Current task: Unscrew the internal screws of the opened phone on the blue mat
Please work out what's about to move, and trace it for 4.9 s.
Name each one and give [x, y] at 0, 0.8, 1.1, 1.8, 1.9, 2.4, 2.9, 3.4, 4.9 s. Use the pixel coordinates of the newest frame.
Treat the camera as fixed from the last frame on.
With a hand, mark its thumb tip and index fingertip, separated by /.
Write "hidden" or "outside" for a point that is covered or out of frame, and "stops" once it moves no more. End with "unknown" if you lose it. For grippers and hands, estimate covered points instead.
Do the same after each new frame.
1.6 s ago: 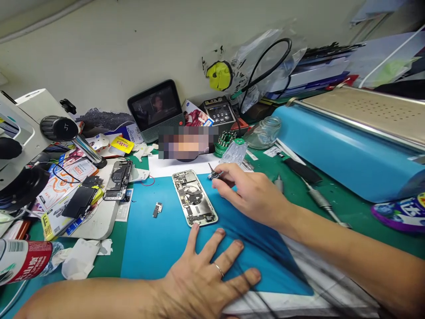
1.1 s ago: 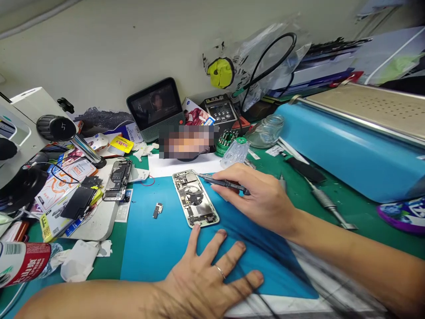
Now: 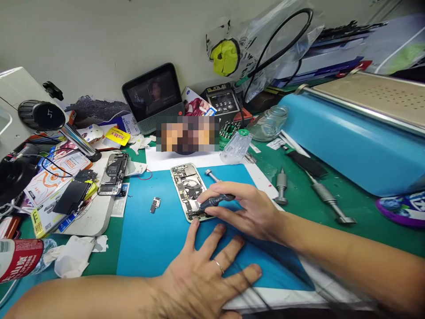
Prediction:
dark grey precision screwdriver: [216, 201] [211, 207] [211, 205] [210, 206] [210, 204] [213, 198] [229, 176] [236, 179] [233, 181]
left hand: outside/[262, 270] [250, 318]/[262, 268] outside/[256, 258] outside/[257, 257] outside/[257, 257] outside/[256, 258] [209, 219]/[203, 216] [205, 205]/[203, 205] [203, 206]/[208, 204]
right hand: [208, 208]/[203, 196] [206, 211]/[199, 207] [205, 210]/[198, 206] [207, 209]/[198, 204] [206, 208]/[199, 203] [209, 204]/[206, 188] [220, 184]/[235, 158] [226, 189]/[245, 162] [225, 190]/[243, 163]

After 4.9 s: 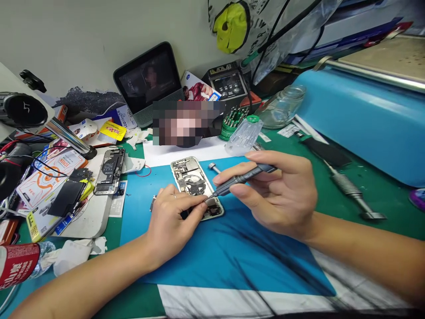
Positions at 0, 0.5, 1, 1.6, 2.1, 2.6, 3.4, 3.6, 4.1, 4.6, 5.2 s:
dark grey precision screwdriver: [240, 179] [238, 177] [235, 176] [233, 182] [228, 182] [221, 190] [233, 180] [240, 176] [242, 173] [235, 178] [235, 178]
left hand: [205, 205]/[211, 202] [206, 203]/[210, 200] [205, 204]/[210, 205] [209, 207]/[211, 208] [252, 286]/[222, 276] [257, 299]/[224, 270] [221, 231]/[213, 220] [213, 214]/[212, 202] [211, 212]/[214, 207] [209, 210]/[214, 213] [209, 211]/[215, 213]
right hand: [230, 188]/[254, 157] [228, 187]/[247, 155] [228, 189]/[241, 151] [224, 192]/[243, 155] [223, 190]/[234, 156] [218, 197]/[221, 170] [225, 188]/[233, 157] [231, 184]/[244, 148] [230, 182]/[243, 148] [226, 186]/[236, 153] [226, 186]/[236, 152]

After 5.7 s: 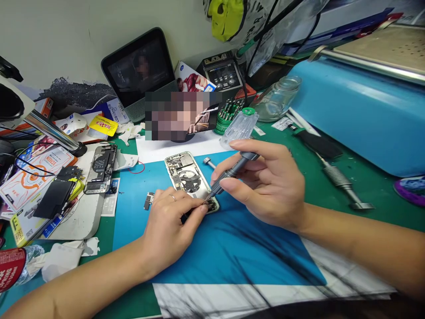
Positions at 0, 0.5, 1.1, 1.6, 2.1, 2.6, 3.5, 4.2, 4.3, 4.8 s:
dark grey precision screwdriver: [229, 175] [228, 175] [224, 179] [207, 192] [206, 193] [204, 193] [203, 194] [200, 194] stops
left hand: [205, 206]/[209, 211] [206, 211]/[209, 206] [243, 274]/[235, 256] outside/[235, 256] outside/[235, 255] outside/[234, 256] outside/[235, 259] [259, 318]/[233, 258] [257, 317]/[234, 258] [257, 317]/[234, 256]
right hand: [220, 184]/[230, 148] [220, 184]/[229, 148] [218, 189]/[233, 152] [207, 200]/[215, 176] [206, 201]/[205, 178] [204, 202]/[205, 179] [206, 201]/[202, 179] [204, 201]/[200, 177] [206, 201]/[197, 177] [208, 201]/[193, 184]

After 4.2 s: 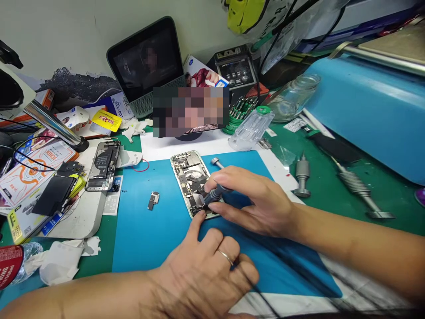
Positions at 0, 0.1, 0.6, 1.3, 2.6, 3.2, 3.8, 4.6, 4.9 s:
dark grey precision screwdriver: [213, 196] [212, 196] [213, 199] [212, 201] [212, 205] [212, 204] [211, 205] [223, 196] [217, 202]
left hand: outside/[242, 264] outside/[242, 264] outside/[243, 262] outside/[242, 261] outside/[243, 263] outside/[244, 262] outside/[245, 265] outside/[238, 255] outside/[238, 255]
right hand: [215, 204]/[217, 178] [217, 204]/[214, 178] [220, 204]/[209, 185] [215, 209]/[208, 192] [220, 210]/[207, 194] [218, 208]/[208, 198] [221, 203]/[206, 197] [217, 208]/[223, 183] [212, 209]/[202, 198]

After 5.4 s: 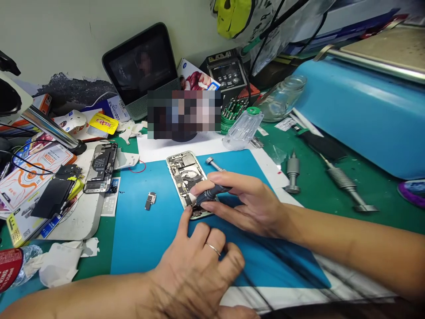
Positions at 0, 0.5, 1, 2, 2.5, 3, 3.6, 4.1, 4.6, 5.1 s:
dark grey precision screwdriver: [209, 194] [211, 193] [210, 188] [210, 193] [210, 191] [212, 187] [233, 165] [233, 168] [233, 167] [237, 170]
left hand: [257, 318]/[232, 252] outside/[232, 250] outside/[232, 248] [260, 317]/[231, 250] [258, 318]/[231, 252] outside/[231, 255] [203, 206]/[197, 189] [206, 203]/[204, 196] [203, 200]/[203, 200] [202, 199]/[203, 200]
right hand: [208, 204]/[207, 179] [209, 204]/[211, 174] [209, 200]/[214, 170] [210, 204]/[213, 174] [208, 203]/[211, 174] [209, 198]/[217, 167] [220, 181]/[245, 138] [223, 182]/[244, 140] [221, 183]/[241, 141] [222, 188]/[245, 149]

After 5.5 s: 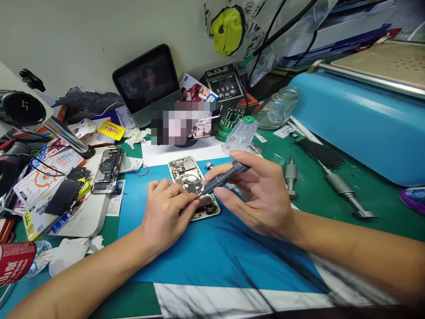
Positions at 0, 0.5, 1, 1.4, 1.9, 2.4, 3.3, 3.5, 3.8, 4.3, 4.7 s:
dark grey precision screwdriver: [223, 178] [221, 174] [219, 169] [200, 184] [197, 181] [195, 185] [192, 192] [192, 191] [191, 189] [188, 199] [185, 200]
left hand: [198, 199]/[199, 201] [207, 212]/[198, 208] [243, 294]/[216, 228] [241, 306]/[193, 217] [241, 301]/[193, 219] [249, 305]/[194, 219] [242, 302]/[196, 217] [243, 302]/[196, 217] stops
right hand: [220, 192]/[233, 155] [216, 186]/[230, 149] [209, 177]/[225, 139] [196, 194]/[202, 162] [192, 193]/[195, 164] [194, 197]/[194, 167] [192, 202]/[188, 175] [191, 201]/[187, 174] [191, 201]/[187, 172] [189, 207]/[184, 185] [192, 207]/[178, 188]

